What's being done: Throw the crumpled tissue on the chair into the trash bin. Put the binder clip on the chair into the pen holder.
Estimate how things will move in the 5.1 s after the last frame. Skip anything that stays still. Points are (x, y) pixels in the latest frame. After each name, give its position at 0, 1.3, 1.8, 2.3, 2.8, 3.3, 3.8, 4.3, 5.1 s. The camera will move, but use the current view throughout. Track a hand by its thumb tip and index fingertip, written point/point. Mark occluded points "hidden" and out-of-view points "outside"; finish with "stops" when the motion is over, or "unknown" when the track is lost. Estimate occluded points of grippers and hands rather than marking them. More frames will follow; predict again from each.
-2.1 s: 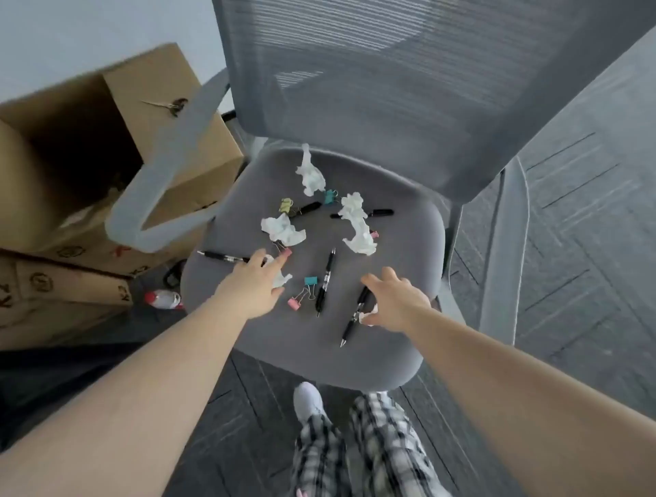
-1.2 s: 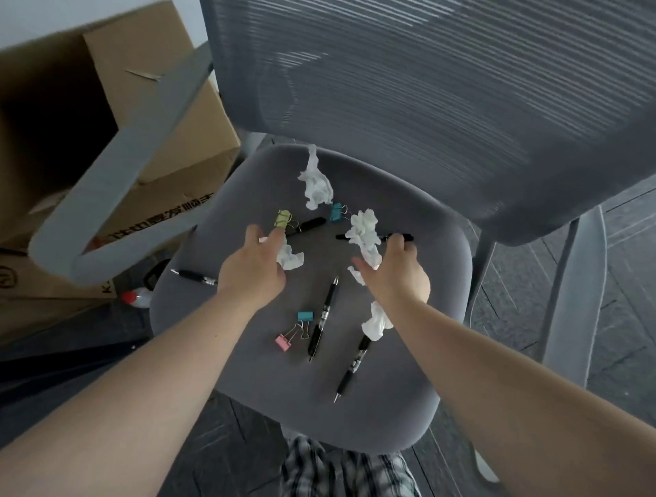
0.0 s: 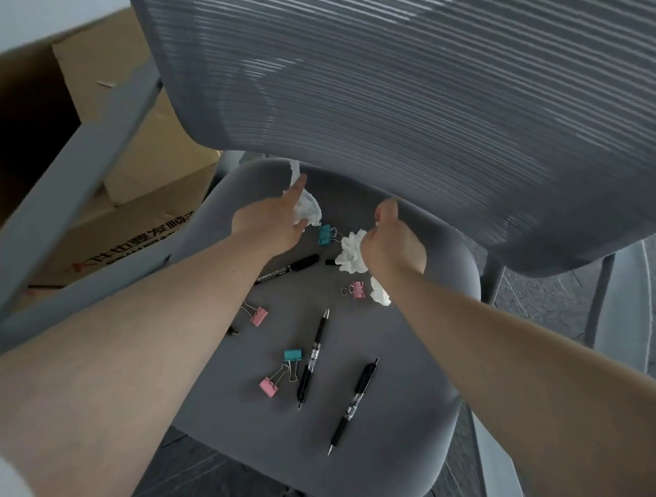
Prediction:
crumpled white tissues: (305, 208) (197, 366) outside outside outside outside outside outside outside
crumpled white tissues: (369, 272) (321, 369) outside outside outside outside outside outside outside
left hand: (305, 213)/(300, 168) (158, 430)/(152, 401) outside outside outside outside outside outside outside
right hand: (384, 229)/(380, 220) (250, 357)/(258, 346) outside outside outside outside outside outside outside

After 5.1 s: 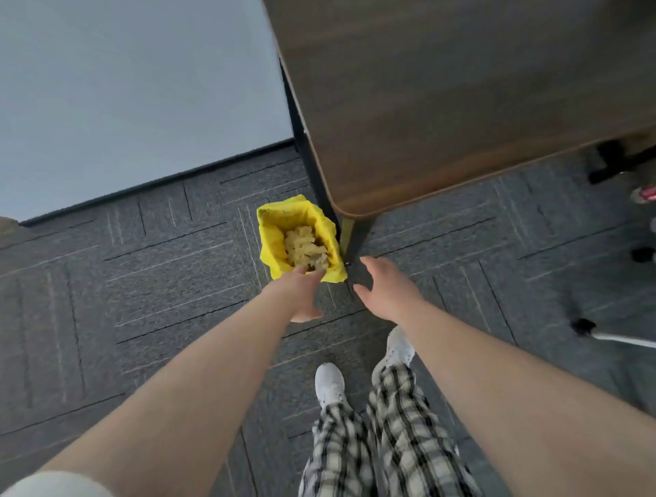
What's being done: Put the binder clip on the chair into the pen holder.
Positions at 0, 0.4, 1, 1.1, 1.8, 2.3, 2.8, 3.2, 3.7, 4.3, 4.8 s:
left hand: (323, 314)/(325, 266) (479, 342)/(486, 292) outside outside outside outside outside outside outside outside outside
right hand: (355, 282)/(362, 256) (524, 334)/(533, 302) outside outside outside outside outside outside outside outside outside

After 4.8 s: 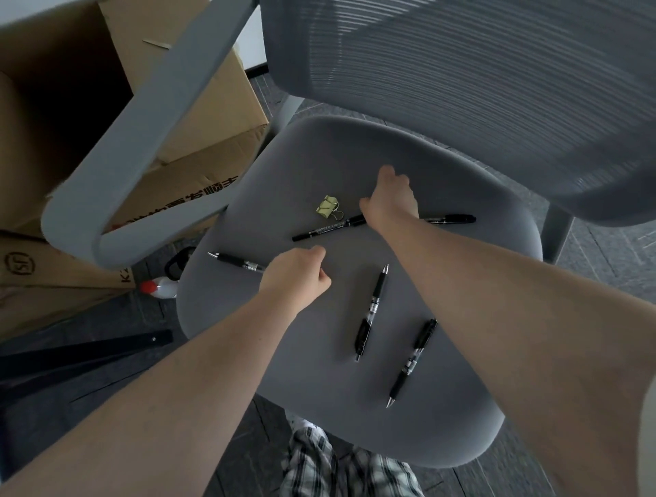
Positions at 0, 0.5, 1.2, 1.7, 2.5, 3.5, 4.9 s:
pink and teal binder clips: (310, 255) (301, 244) (246, 238) outside hidden hidden hidden
yellow, teal and pink binder clips: (328, 207) (323, 206) (317, 189) (114, 338) hidden hidden hidden
left hand: (310, 268)/(308, 267) (308, 240)/(297, 243) (258, 237)/(245, 240) outside unknown
right hand: (369, 197)/(382, 182) (309, 210)/(331, 185) (314, 198)/(323, 177) (134, 339)/(148, 288) unknown

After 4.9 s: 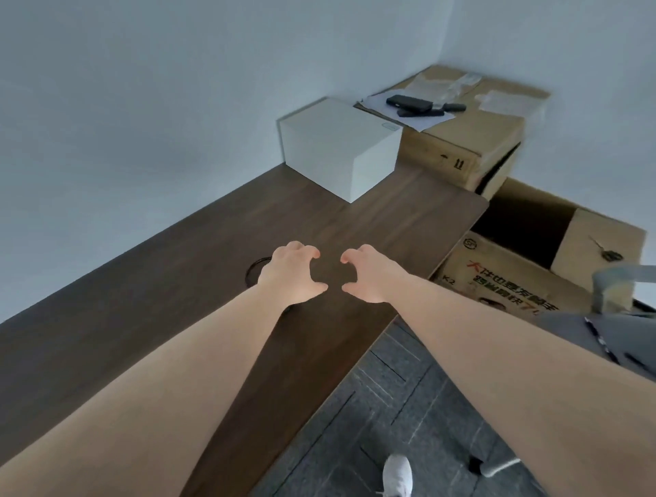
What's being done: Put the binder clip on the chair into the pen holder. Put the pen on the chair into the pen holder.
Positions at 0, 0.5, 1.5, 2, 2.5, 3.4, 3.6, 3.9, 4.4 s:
black pens: (602, 340) (602, 340) (602, 340) (605, 345) outside outside outside outside (596, 263)
left hand: (326, 284)/(317, 252) (512, 314)/(496, 269) (644, 380)/outside (603, 351)/(618, 356) outside (649, 363)/(655, 360) outside/(646, 357) outside (594, 272)/(586, 274)
right hand: (343, 282)/(341, 256) (519, 320)/(532, 281) outside outside outside outside outside outside outside

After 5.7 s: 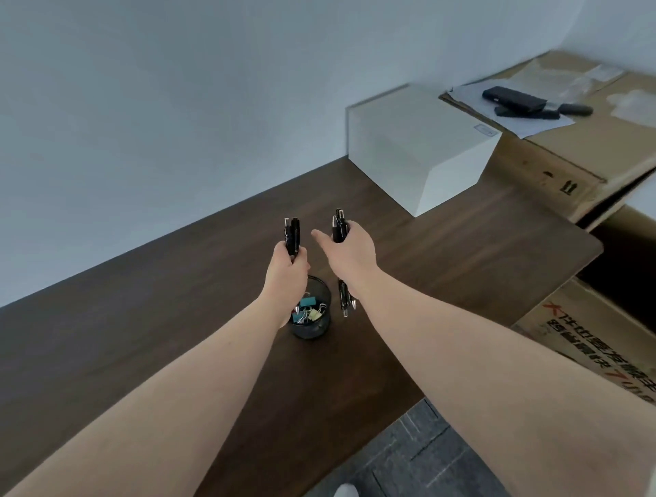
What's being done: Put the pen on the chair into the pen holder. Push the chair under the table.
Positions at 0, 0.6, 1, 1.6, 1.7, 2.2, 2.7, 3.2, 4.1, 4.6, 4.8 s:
black pens: (292, 241) (283, 257) (286, 267) (305, 282) stops
black pens: (341, 251) (309, 258) (310, 269) (317, 282) stops
left hand: (302, 247)/(304, 251) (293, 263)/(295, 264) (296, 267)/(290, 255) (324, 273)/(305, 229) (350, 279)/(330, 232) outside outside outside outside outside outside
right hand: (314, 229)/(333, 240) (286, 231)/(300, 249) (289, 250)/(299, 250) (342, 249)/(363, 225) (375, 260)/(397, 233) outside outside outside outside outside outside

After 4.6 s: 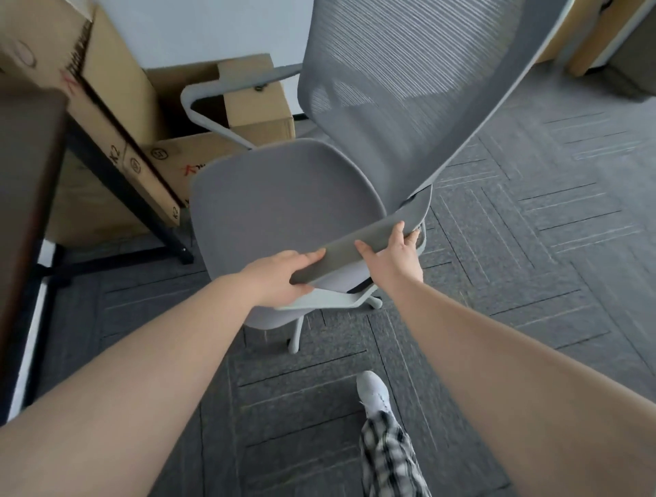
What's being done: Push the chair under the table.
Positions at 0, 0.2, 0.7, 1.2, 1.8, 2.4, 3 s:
gray mesh office chair: (285, 217) (277, 239) (272, 265) (262, 277) (192, 318) (157, 327) (153, 325)
left hand: (312, 283)/(324, 245) (303, 321)/(316, 279) (307, 363)/(310, 321) (269, 394)/(283, 351) (167, 486)/(185, 430) outside/(95, 459) outside/(77, 458)
right hand: (360, 238)/(405, 217) (355, 274)/(400, 246) (370, 306)/(431, 260) (348, 338)/(415, 291) (262, 406)/(340, 341) (175, 455)/(276, 391) (176, 477)/(258, 400)

